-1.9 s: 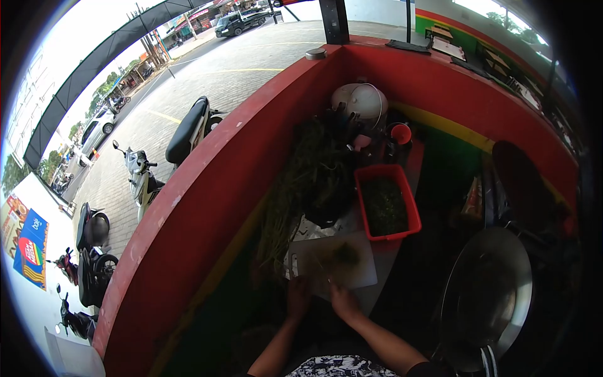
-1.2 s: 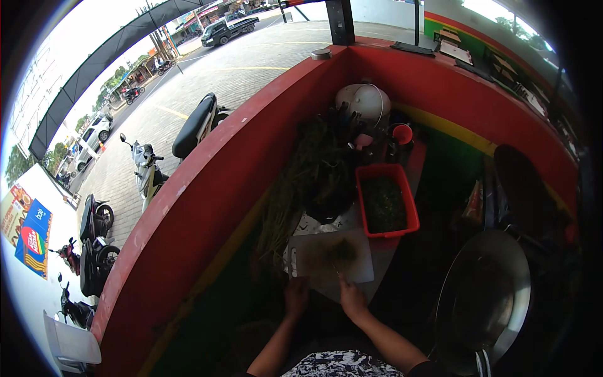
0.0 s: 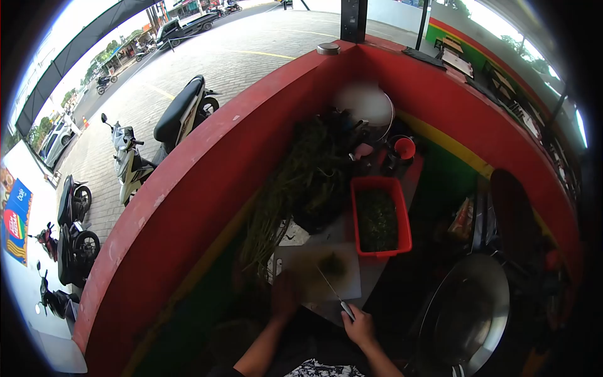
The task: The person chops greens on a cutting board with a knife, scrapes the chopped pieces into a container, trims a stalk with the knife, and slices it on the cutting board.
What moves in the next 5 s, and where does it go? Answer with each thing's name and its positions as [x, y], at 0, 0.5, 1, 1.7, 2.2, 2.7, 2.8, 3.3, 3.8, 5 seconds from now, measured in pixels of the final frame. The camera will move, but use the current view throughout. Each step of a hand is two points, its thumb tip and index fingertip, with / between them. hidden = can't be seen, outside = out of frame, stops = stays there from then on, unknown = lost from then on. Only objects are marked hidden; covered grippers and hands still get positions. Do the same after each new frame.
white plastic cutting board: [317, 272] [317, 273] [312, 275] [288, 262] [331, 224] [351, 216] [350, 215] [346, 210] [346, 219] [314, 261]
steel kitchen knife: [334, 291] [339, 286] [338, 283] [310, 276] [353, 228] [390, 220] [393, 220] [390, 221] [390, 218] [382, 231]
small heap of chopped greens: [332, 266] [332, 266] [329, 266] [307, 248] [354, 209] hidden hidden hidden hidden hidden
left hand: [300, 284]/[293, 269] [282, 269]/[274, 260] [279, 267]/[271, 270] [245, 247]/[247, 252] [295, 209]/[297, 216] [317, 202]/[317, 212] [314, 201]/[315, 211] [312, 200]/[313, 209] [315, 209]/[317, 215] [269, 258]/[273, 258]
right hand: [343, 310]/[348, 303] [348, 306]/[352, 301] [349, 303]/[353, 297] [330, 303]/[337, 293] [365, 252]/[367, 253] [393, 235]/[395, 243] [397, 236]/[398, 243] [400, 240]/[400, 245] [394, 243]/[395, 247] [386, 255]/[393, 253]

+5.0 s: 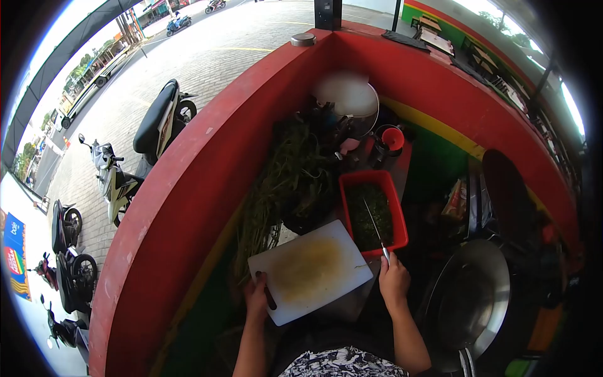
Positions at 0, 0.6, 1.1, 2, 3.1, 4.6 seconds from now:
steel kitchen knife: [377, 232] [331, 294] [333, 279] stops
single green vegetable stalk: hidden hidden hidden hidden [296, 269] [357, 339]
left hand: [264, 272]/[268, 271] [270, 273]/[269, 277] [270, 289]/[268, 287] [267, 284]/[266, 280] [272, 219]/[273, 215] [308, 246]/[319, 238]
right hand: [384, 256]/[390, 253] [346, 315]/[352, 309] [343, 300]/[349, 291] [315, 288]/[320, 282] [321, 308]/[318, 301] [408, 355]/[398, 338]

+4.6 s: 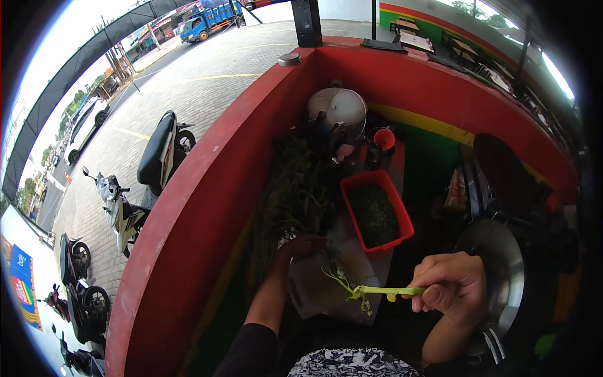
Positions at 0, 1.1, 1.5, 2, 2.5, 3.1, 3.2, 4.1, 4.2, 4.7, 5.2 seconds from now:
steel kitchen knife: [346, 275] [346, 275] [346, 275] [346, 275] [346, 275] [355, 280] [360, 286] [341, 273] [341, 273] [332, 257] [332, 257]
single green vegetable stalk: [372, 290] [374, 265] [350, 261] [320, 237] [328, 270] [325, 273] [327, 273] [324, 290] [322, 281] hidden hidden
left hand: [318, 249]/[328, 241] [275, 194]/[272, 186] [281, 199]/[265, 182] [293, 249]/[298, 250] [308, 276]/[309, 271] [310, 284]/[309, 283] [312, 283]/[310, 281] [313, 299]/[312, 298] [311, 293]/[310, 291] [307, 241]/[306, 236] [305, 208]/[307, 198]
right hand: [422, 296]/[410, 284] [405, 277]/[394, 269] [369, 271]/[357, 266] [348, 228]/[347, 225] [349, 265]/[350, 257] [364, 296]/[368, 291] [368, 304]/[373, 299] [350, 296]/[355, 285] [349, 297]/[354, 286] [346, 264]/[345, 256] [348, 247]/[347, 245]

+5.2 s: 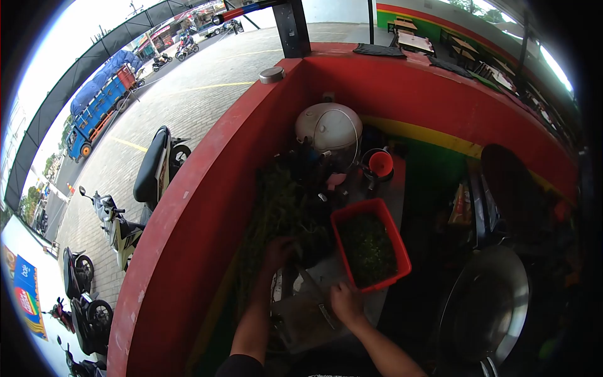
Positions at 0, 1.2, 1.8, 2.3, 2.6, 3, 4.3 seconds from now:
steel kitchen knife: [318, 298] [318, 298] [318, 298] [327, 305] [344, 317] [328, 266] [334, 321]
single green vegetable stalk: hidden hidden [311, 314] [313, 319] [313, 319] [314, 323] [322, 318]
left hand: [291, 246]/[294, 235] [284, 237]/[285, 230] [286, 273]/[293, 257] [304, 330]/[302, 326] [298, 336]/[295, 334] [297, 335]/[297, 333] [310, 326]/[310, 322]
right hand: [336, 291]/[336, 288] [325, 265]/[325, 259] [319, 262]/[316, 252] [328, 316]/[336, 306] [349, 331]/[357, 324] [333, 279]/[334, 277] [353, 347]/[347, 330]

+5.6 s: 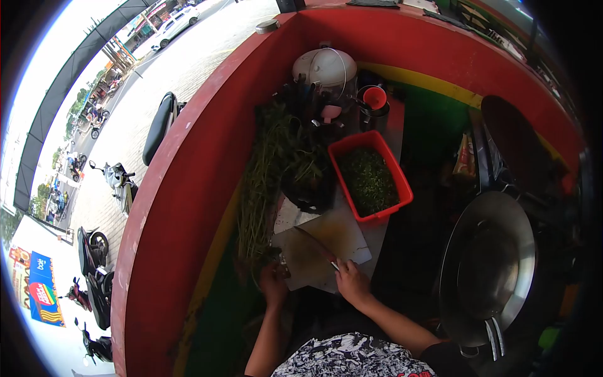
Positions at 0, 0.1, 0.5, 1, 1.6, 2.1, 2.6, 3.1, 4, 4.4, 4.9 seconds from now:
steel kitchen knife: [319, 249] [313, 256] [311, 257] [311, 257] [311, 257] [311, 257] [311, 257] [311, 257] [311, 257] [309, 254] [356, 278]
single green vegetable stalk: hidden hidden [303, 252] [286, 259] [288, 251] [278, 235] [286, 234] [297, 223] [297, 246] [303, 256] [312, 247]
left hand: [281, 267]/[278, 261] [271, 269]/[269, 264] [295, 268]/[294, 263] [287, 264]/[289, 257] [289, 255]/[289, 249] [280, 243]/[280, 238] [283, 236]/[285, 231] [285, 256]/[285, 253] [281, 265]/[284, 258] [290, 273]/[294, 263] [292, 261]/[292, 257]
right hand: [336, 272]/[339, 258] [333, 273]/[333, 260] [316, 243]/[318, 226] [308, 195]/[309, 187] [296, 250]/[295, 249] [308, 181]/[306, 169] [294, 258]/[290, 250] [310, 210]/[309, 209] [330, 232]/[326, 226] [328, 271]/[331, 263] [367, 293]/[374, 291]

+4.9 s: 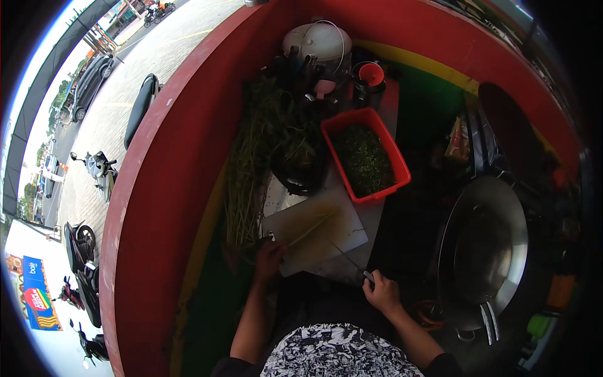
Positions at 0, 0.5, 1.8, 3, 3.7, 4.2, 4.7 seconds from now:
steel kitchen knife: [353, 263] [328, 240] [326, 245] [327, 247] [302, 228] [315, 187] [294, 233]
left hand: [285, 246]/[285, 242] [287, 251]/[286, 246] [306, 243]/[306, 237] [291, 253]/[291, 246] [289, 256]/[289, 248] [290, 258]/[290, 250] [294, 239]/[290, 232]
right hand: [366, 278]/[373, 276] [345, 261]/[348, 250] [343, 268]/[346, 255] [339, 266]/[344, 257] [313, 237]/[316, 229] [330, 205]/[334, 199] [306, 244]/[308, 232]

